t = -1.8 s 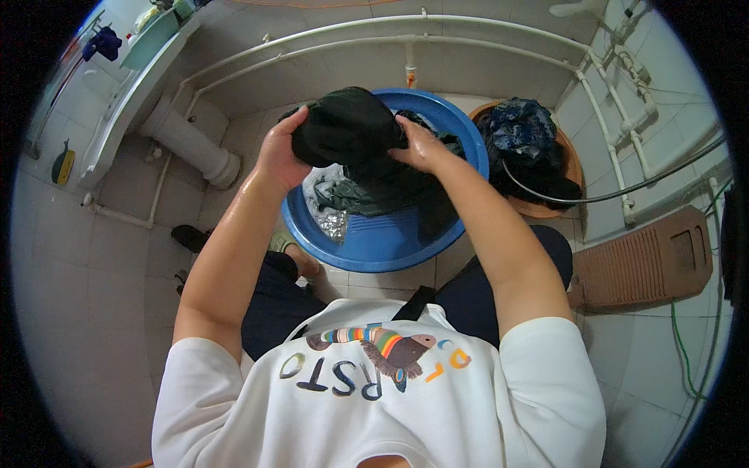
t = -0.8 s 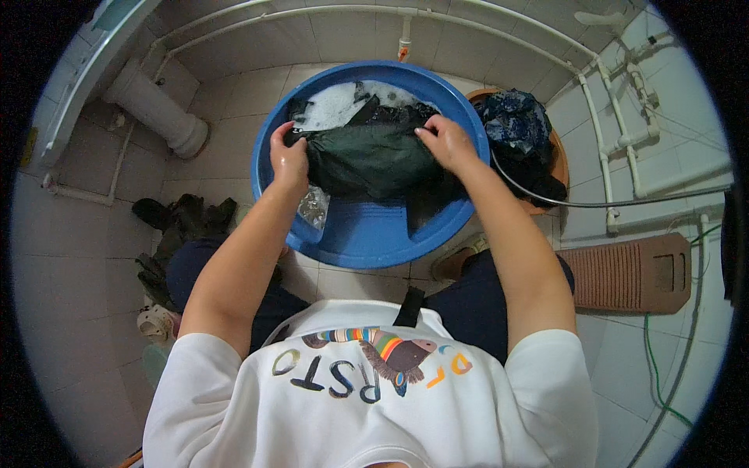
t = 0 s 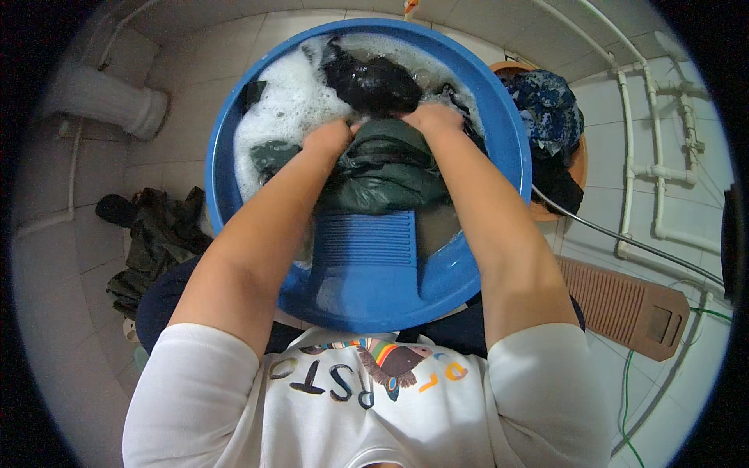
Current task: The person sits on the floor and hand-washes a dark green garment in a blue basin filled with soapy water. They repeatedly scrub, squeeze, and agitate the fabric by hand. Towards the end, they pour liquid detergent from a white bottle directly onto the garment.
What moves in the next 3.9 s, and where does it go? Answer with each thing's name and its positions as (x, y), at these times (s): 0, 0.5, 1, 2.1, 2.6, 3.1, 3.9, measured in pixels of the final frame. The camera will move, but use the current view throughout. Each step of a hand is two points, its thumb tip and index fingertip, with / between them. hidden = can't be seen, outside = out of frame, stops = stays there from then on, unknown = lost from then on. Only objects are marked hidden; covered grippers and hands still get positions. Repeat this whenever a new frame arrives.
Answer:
dark green garment: (382, 161) (379, 163) (385, 176) (371, 172) (376, 203) (408, 214) (388, 220)
left hand: (360, 130)/(343, 126) (341, 134)/(327, 129) (323, 166)/(333, 162) (367, 164)/(384, 170) (347, 184)/(364, 193) (353, 195)/(384, 203) (391, 200)/(403, 201)
right hand: (402, 119)/(424, 116) (414, 115)/(429, 109) (447, 125)/(446, 118) (354, 158)/(371, 177) (318, 253)/(337, 251) (344, 238)/(357, 238) (394, 157)/(407, 166)

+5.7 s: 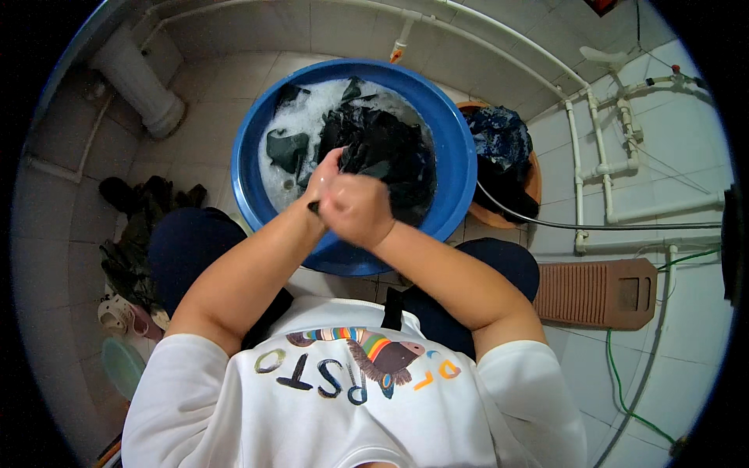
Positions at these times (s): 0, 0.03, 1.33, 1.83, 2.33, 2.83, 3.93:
dark green garment: (369, 158) (368, 159) (347, 154) (374, 139) (382, 150) (370, 177) (390, 163)
left hand: (344, 148)/(363, 155) (342, 144)/(362, 153) (274, 121)/(300, 115) (265, 106)/(293, 96) (291, 129)/(319, 130) (314, 158)/(336, 161) (356, 132)/(376, 139)
right hand: (332, 189)/(344, 198) (324, 202)/(337, 208) (407, 179)/(422, 153) (488, 119)/(478, 105) (488, 118)/(491, 113) (399, 202)/(397, 182) unknown

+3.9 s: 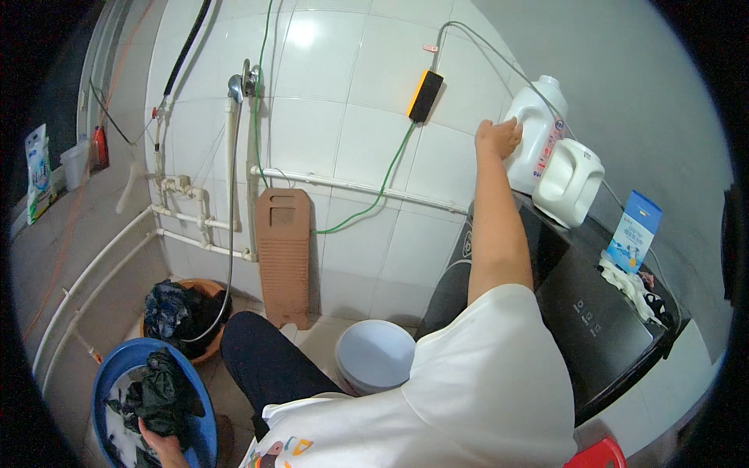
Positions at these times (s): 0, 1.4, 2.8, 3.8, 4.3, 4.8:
dark green garment: (164, 404) (164, 414) (168, 441) stops
large white detergent bottle: (535, 135) (151, 261) (127, 378) (116, 389) (114, 396) (109, 398)
left hand: (140, 417)/(147, 406) (147, 448)/(151, 438) (159, 450)/(161, 442) stops
right hand: (491, 123)/(516, 120) (187, 205)/(166, 193) (132, 306)/(110, 330) (120, 314)/(98, 345) (115, 318)/(96, 351) (108, 318)/(93, 351)

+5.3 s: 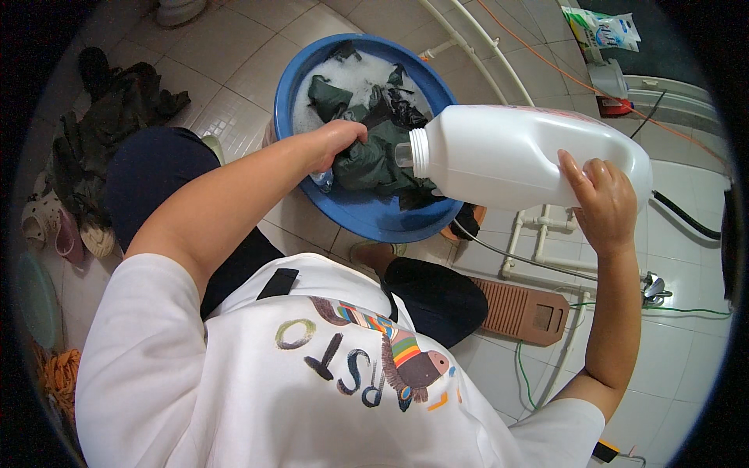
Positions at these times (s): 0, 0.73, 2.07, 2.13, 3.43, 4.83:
dark green garment: (372, 158) (374, 156) (378, 157) (377, 157) (395, 163) (400, 162)
large white detergent bottle: (524, 157) (532, 157) (534, 153) (534, 152) (520, 217) (461, 294)
left hand: (366, 139)/(368, 146) (368, 129)/(368, 138) (372, 127)/(372, 140) (371, 126)/(371, 140) (354, 123)/(353, 136) (368, 136)/(353, 124)
right hand: (580, 181)/(561, 150) (585, 179)/(567, 151) (589, 179)/(572, 150) (587, 180)/(573, 149) (524, 239)/(536, 229) (440, 300)/(451, 302)

